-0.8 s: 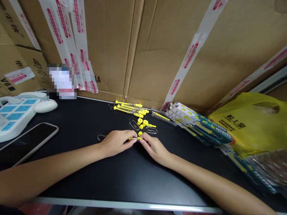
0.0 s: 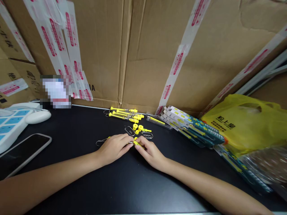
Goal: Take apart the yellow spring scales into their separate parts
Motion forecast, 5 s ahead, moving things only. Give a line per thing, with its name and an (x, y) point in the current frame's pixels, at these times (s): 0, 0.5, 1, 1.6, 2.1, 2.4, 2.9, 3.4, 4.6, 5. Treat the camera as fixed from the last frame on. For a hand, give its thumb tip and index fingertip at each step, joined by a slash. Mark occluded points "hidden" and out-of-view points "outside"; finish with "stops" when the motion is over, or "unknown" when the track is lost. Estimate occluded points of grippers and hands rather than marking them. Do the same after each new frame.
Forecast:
yellow spring scale with exposed rod and spring: (126, 142) (125, 142) (124, 142) (127, 142) (126, 145) (128, 144) (128, 146) (133, 138) (131, 143) (130, 139)
yellow threaded stem: (135, 143) (136, 144) (134, 146) (139, 143) (137, 136) hidden hidden hidden hidden hidden
round yellow end cap: (109, 138) (109, 137) (108, 137) (108, 138) (109, 140) hidden hidden hidden hidden (125, 140)
left hand: (133, 144)/(134, 144) (132, 145)/(133, 144) (131, 144)/(133, 145) (132, 143)/(133, 143) (130, 146)/(134, 143) (131, 146)/(134, 142) (132, 148)/(134, 144) (130, 143)/(132, 138) stops
right hand: (136, 146)/(136, 147) (136, 147)/(137, 149) (137, 148)/(135, 153) (141, 144)/(139, 149) (137, 135)/(136, 133) (139, 142)/(136, 140) (134, 151)/(135, 146) (139, 145)/(143, 144) (137, 145)/(139, 148) (137, 145)/(139, 146)

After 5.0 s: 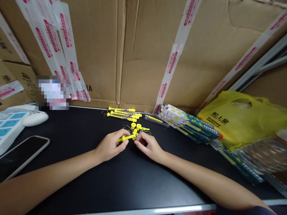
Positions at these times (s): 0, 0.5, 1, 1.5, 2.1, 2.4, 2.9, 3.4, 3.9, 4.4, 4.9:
yellow spring scale with exposed rod and spring: (128, 137) (128, 140) (130, 145) stops
metal hook: hidden hidden (137, 147) (134, 149) (133, 148) (134, 148) (134, 143) stops
left hand: (127, 141)/(130, 137) (128, 141)/(131, 141) (130, 147)/(132, 146) (131, 149)/(136, 138) (130, 148)/(134, 143) (131, 149)/(136, 143) (130, 147)/(135, 142) (129, 147)/(135, 136) stops
right hand: (136, 142)/(138, 144) (137, 139)/(140, 140) (138, 140)/(139, 141) (137, 145)/(138, 142) (137, 144)/(137, 142) (137, 149)/(137, 141) (134, 146)/(136, 153) (132, 149)/(138, 154) (130, 149)/(133, 160) stops

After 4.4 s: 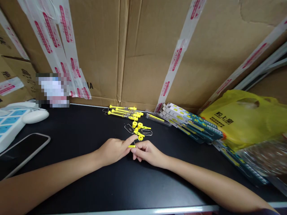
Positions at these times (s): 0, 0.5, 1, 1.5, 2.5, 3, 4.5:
right hand: (131, 150)/(134, 161) (133, 149)/(136, 160) (132, 150)/(135, 161) (132, 145)/(135, 156) (134, 147)/(137, 157) stops

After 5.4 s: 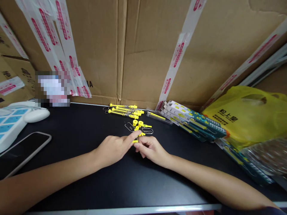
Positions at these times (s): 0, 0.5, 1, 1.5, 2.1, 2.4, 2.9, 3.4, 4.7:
yellow spring scale with exposed rod and spring: (134, 142) (134, 141) (133, 140) (119, 122) (124, 131) (124, 134) (126, 134) (122, 137) (127, 132)
metal hook: (138, 140) (138, 139) (138, 139) (137, 144) (127, 122) (125, 126) (128, 124) stops
round yellow end cap: hidden hidden hidden hidden hidden hidden hidden (127, 124) (135, 134)
left hand: (131, 143)/(138, 132) (130, 143)/(137, 133) (129, 142)/(136, 132) (121, 122)/(121, 116) (123, 133)/(123, 135) (125, 135)/(122, 138) (127, 135)/(127, 139) (128, 126)/(129, 130) (129, 135)/(126, 127)
right hand: (134, 145)/(139, 154) (134, 144)/(140, 154) (134, 143)/(139, 153) (135, 146)/(142, 155) (128, 124)/(133, 124) (127, 125)/(130, 124) (135, 132)/(131, 134) (129, 154)/(127, 144) (137, 132)/(139, 134)

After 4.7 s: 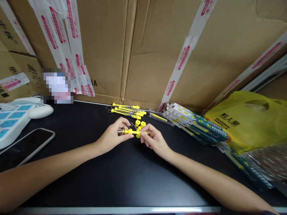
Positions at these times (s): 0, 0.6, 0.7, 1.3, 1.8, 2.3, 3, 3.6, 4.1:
yellow spring scale with exposed rod and spring: (130, 132) (131, 132) (130, 129) (125, 132) (131, 133) (142, 119) (157, 119) (157, 117) (161, 123)
round yellow end cap: (138, 134) (140, 138) (140, 137) (131, 128) stops
yellow spring scale with clear tube: (126, 113) (126, 113) (126, 113) (126, 113) (126, 113) (126, 113) (128, 114) (122, 110) (118, 134)
left hand: (133, 135)/(129, 127) (134, 133)/(133, 132) (132, 127)/(130, 127) (128, 125)/(126, 132) (132, 130)/(134, 133) (129, 128)/(132, 122) (131, 118)/(133, 114) (131, 113)/(133, 109) (127, 138)/(132, 133)
right hand: (141, 133)/(142, 134) (136, 142)/(139, 137) (136, 140)/(139, 138) (129, 131)/(131, 128) (133, 133)/(133, 136) (146, 123)/(148, 126) (162, 123)/(162, 118) (154, 122)/(155, 120) (141, 135)/(143, 144)

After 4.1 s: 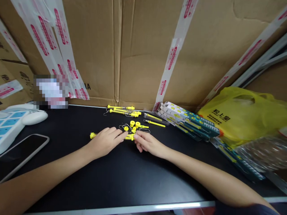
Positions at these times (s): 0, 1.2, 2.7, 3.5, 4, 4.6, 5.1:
yellow spring scale with clear tube: (112, 136) (111, 142) stops
left hand: (121, 140)/(126, 134) (122, 144)/(131, 138) stops
right hand: (135, 135)/(137, 144) (133, 139)/(137, 145) (133, 144)/(133, 144) (133, 145)/(134, 144) (133, 147)/(135, 142) stops

